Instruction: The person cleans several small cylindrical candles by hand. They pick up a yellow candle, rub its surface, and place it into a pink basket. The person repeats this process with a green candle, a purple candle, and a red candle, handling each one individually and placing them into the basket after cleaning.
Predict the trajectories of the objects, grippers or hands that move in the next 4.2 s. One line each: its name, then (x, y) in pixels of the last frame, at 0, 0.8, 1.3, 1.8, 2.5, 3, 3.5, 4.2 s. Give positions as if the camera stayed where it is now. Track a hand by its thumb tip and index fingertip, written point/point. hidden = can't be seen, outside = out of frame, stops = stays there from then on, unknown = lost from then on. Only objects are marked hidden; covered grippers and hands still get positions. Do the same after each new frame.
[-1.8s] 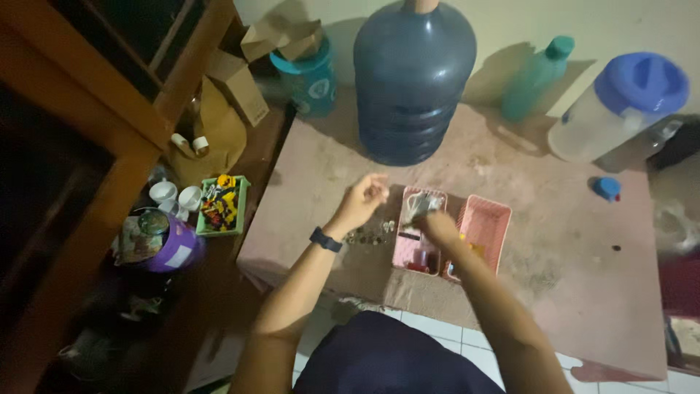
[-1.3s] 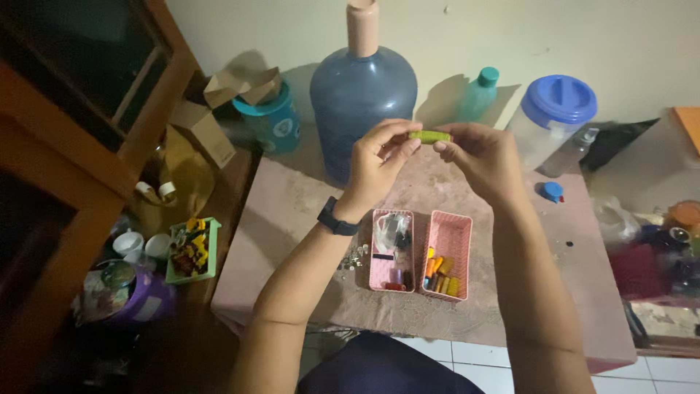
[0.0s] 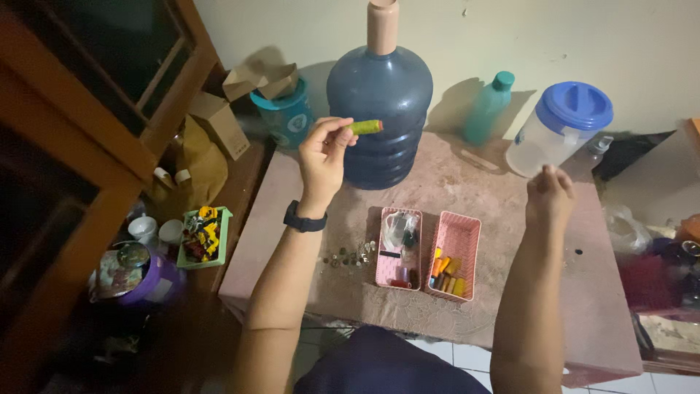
yellow-green thread spool: (365, 127) (429, 164) (392, 151) (370, 128) (417, 161) (469, 158) (489, 154) (437, 162)
left hand: (350, 129)/(353, 122) (414, 160)/(415, 153) (378, 151)/(381, 145) (355, 132)/(356, 123) (418, 179)/(414, 155) (371, 146)/(373, 144) (318, 160)/(312, 150) (407, 160)/(409, 162)
right hand: (547, 169)/(546, 168) (417, 172)/(419, 151) (482, 160)/(476, 162) (475, 209)/(485, 205) (422, 170)/(422, 162) (480, 162)/(480, 155) (502, 161)/(503, 154) (450, 162)/(449, 153)

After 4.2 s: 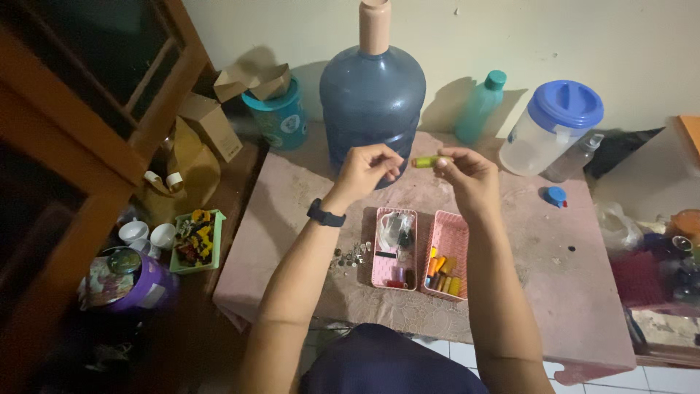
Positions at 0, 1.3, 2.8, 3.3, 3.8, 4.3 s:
yellow-green thread spool: (428, 161) (423, 171) (425, 159) (420, 156) (405, 183) (406, 183)
left hand: (398, 160)/(401, 161) (397, 161)/(404, 162) (412, 172)/(406, 134) (407, 166)/(409, 160) (399, 165)/(403, 162) (402, 161)/(405, 159)
right hand: (441, 161)/(440, 152) (434, 170)/(435, 163) (436, 164)/(438, 154) (426, 163)/(425, 157) (415, 182)/(418, 174) (419, 184)/(419, 179)

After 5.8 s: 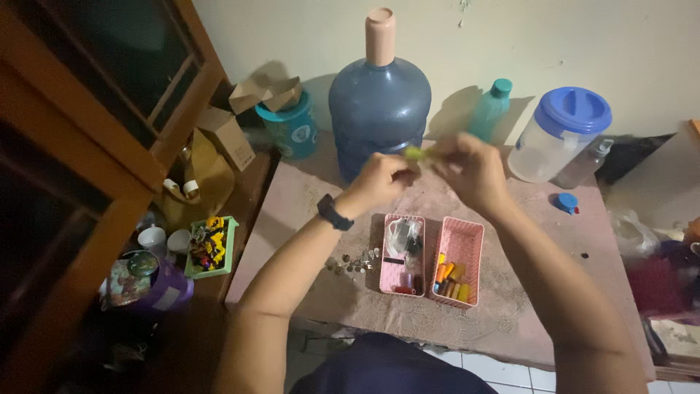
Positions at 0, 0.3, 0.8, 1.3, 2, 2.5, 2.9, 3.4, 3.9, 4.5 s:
yellow-green thread spool: (418, 154) (407, 187) (409, 168) (421, 146) (403, 190) (420, 146) (420, 150) (428, 135) (438, 131) (424, 168)
left hand: (413, 175)/(419, 172) (406, 162)/(408, 158) (414, 169)/(420, 162) (414, 174)/(419, 174) (407, 158)/(409, 157) (417, 164)/(419, 160) (417, 171)/(423, 165) (418, 177)/(423, 176) (418, 174)/(423, 172) (409, 161)/(412, 160)
right hand: (431, 167)/(434, 159) (422, 190)/(421, 182) (423, 175)/(425, 168) (431, 161)/(436, 153) (421, 190)/(419, 181) (434, 159)/(436, 150) (433, 161)/(437, 152) (437, 144)/(443, 139) (445, 141)/(448, 138) (434, 167)/(434, 161)

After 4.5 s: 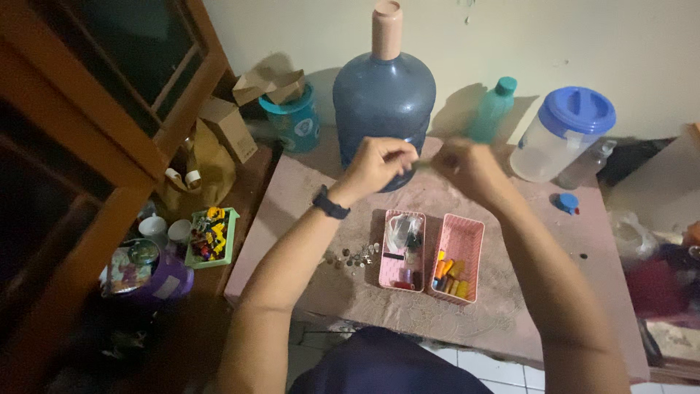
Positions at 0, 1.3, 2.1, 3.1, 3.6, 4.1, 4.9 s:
yellow-green thread spool: (427, 164) (412, 179) (428, 136) (404, 183) (408, 173) (420, 157) (404, 184)
right hand: (437, 164)/(436, 158) (429, 173)/(427, 168) (437, 145)/(442, 139) (420, 183)/(419, 176) (422, 182)/(425, 173) (432, 168)/(436, 160) (421, 191)/(421, 181)

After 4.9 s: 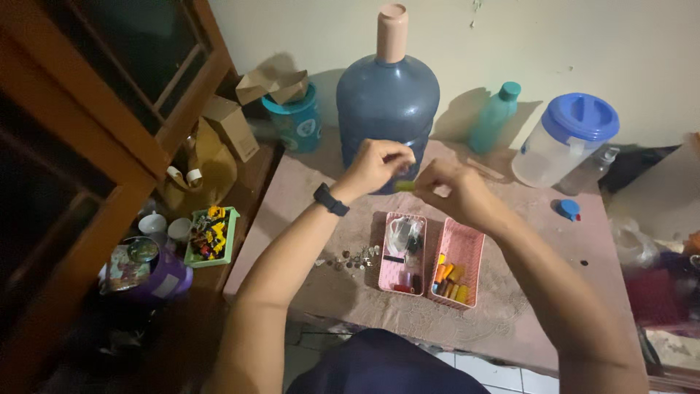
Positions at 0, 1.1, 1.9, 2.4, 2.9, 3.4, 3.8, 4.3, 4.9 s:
yellow-green thread spool: (408, 186) (440, 131) (424, 169) (428, 178) (434, 157) (441, 168) (445, 178) (458, 236) (468, 284)
left hand: (412, 166)/(415, 163) (426, 168)/(430, 166) (417, 168)/(426, 160) (416, 167)/(419, 161) (428, 167)/(432, 168) (435, 172)/(443, 173) (439, 190)/(450, 172) (422, 235)/(425, 221) (402, 232)/(403, 223)
right hand: (424, 193)/(425, 183) (448, 144)/(454, 140) (435, 177)/(439, 167) (438, 185)/(441, 177) (441, 172)/(443, 167) (446, 181)/(454, 166) (445, 191)/(448, 178) (455, 261)/(461, 259) (407, 280)/(409, 273)

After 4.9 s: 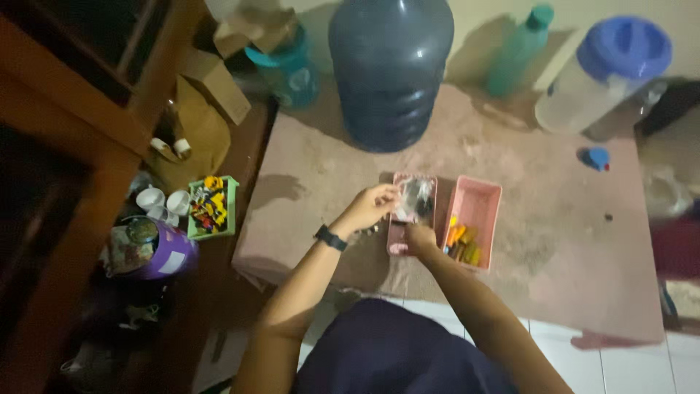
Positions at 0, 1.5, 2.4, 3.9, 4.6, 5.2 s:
purple thread spool: hidden (455, 99) (456, 102) (460, 112) (520, 89) (473, 105)
left hand: (397, 204)/(398, 192) (421, 115)/(424, 112) (432, 120)/(435, 115) (428, 123)/(432, 124) (322, 104)/(325, 106) (408, 107)/(399, 68)
right hand: (407, 244)/(409, 236) (471, 109)/(472, 93) (478, 104)/(471, 101) (471, 120)/(472, 99) (525, 101)/(529, 86) (487, 111)/(491, 93)

